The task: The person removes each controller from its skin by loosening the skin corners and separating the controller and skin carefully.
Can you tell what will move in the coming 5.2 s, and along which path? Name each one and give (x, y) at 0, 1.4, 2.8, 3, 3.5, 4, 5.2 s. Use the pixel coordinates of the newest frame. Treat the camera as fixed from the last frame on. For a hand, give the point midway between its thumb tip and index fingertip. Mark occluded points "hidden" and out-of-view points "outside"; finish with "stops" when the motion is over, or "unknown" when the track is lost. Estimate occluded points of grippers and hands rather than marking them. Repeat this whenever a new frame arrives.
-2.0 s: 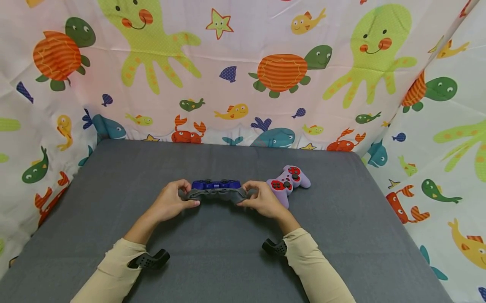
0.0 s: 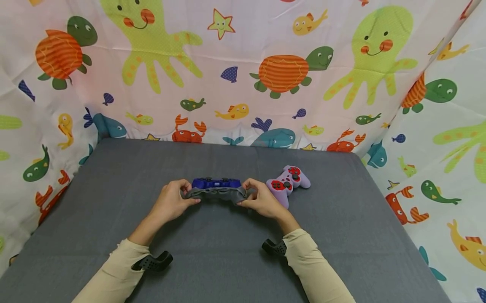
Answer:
translucent gray silicone controller skin: (217, 194) (217, 197) (217, 198) (218, 201) stops
left hand: (198, 196) (197, 197) (197, 199) (199, 201) (203, 205) (205, 204) (199, 193)
right hand: (243, 197) (241, 199) (241, 201) (239, 203) stops

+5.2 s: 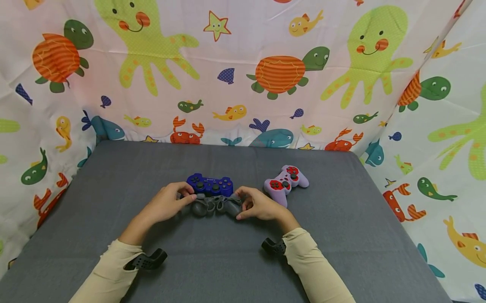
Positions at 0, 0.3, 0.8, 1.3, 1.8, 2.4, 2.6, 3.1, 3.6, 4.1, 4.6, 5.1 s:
blue game controller: (210, 185) (210, 185) (209, 185) (206, 188) (204, 184) (178, 167) (172, 166) (165, 170) stops
left hand: (198, 194) (193, 186) (193, 181) (195, 186) (193, 182) (165, 169) (159, 168) (151, 169) (149, 170) (151, 170) (153, 166) (203, 193)

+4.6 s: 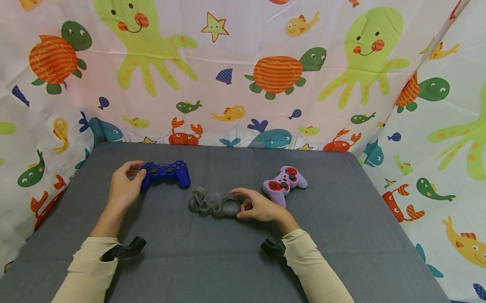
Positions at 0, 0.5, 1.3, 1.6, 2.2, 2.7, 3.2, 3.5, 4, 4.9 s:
translucent gray silicone controller skin: (214, 204) (215, 202) (213, 193) (214, 191) (214, 184) (215, 182) (215, 179) (210, 182) (192, 191) (165, 204)
left hand: (151, 167) (201, 194) (199, 188) (198, 187) (193, 182) (195, 178) (196, 176) (191, 179) (172, 187) (143, 202)
right hand: (235, 203) (234, 201) (239, 192) (240, 193) (240, 183) (240, 178) (239, 177) (235, 179) (219, 192) (192, 204)

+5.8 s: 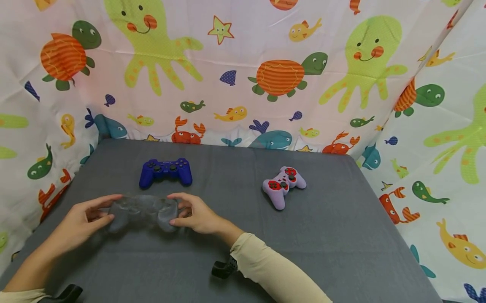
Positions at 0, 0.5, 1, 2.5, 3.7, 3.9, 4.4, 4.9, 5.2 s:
translucent gray silicone controller skin: (143, 209) (131, 210) (116, 212) (97, 217) (94, 216) (102, 221) stops
left hand: (123, 205) (110, 206) (95, 208) (77, 208) (76, 201) (78, 195) (94, 185) (113, 182) (123, 176)
right hand: (172, 209) (159, 212) (146, 213) (123, 218) (129, 214) (136, 207) (160, 194) (179, 184) (188, 176)

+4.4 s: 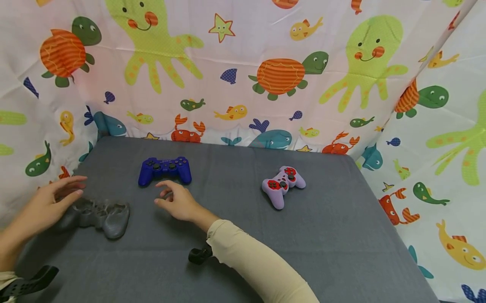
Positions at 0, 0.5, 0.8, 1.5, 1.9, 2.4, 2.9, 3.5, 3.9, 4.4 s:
blue game controller: (165, 167) (165, 167) (165, 167) (165, 167) (165, 168) (165, 167) (164, 169) (165, 170) (165, 173) (165, 181)
left hand: (92, 183) (112, 180) (122, 174) (144, 164) (149, 164) (149, 167) (148, 168) (149, 169) (149, 172) (148, 179)
right hand: (159, 193) (178, 182) (187, 175) (188, 167) (185, 165) (186, 167) (188, 169) (190, 172) (190, 175) (190, 182)

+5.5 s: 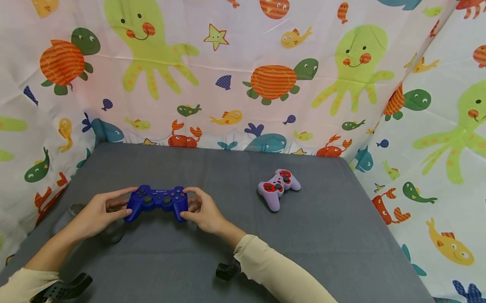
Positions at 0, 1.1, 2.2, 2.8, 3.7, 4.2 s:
blue game controller: (157, 199) (155, 209) (151, 220) stops
left hand: (140, 198) (136, 207) (134, 218) (135, 220) (129, 209) (141, 192)
right hand: (185, 201) (182, 212) (179, 222) (179, 223) (186, 216) (196, 205)

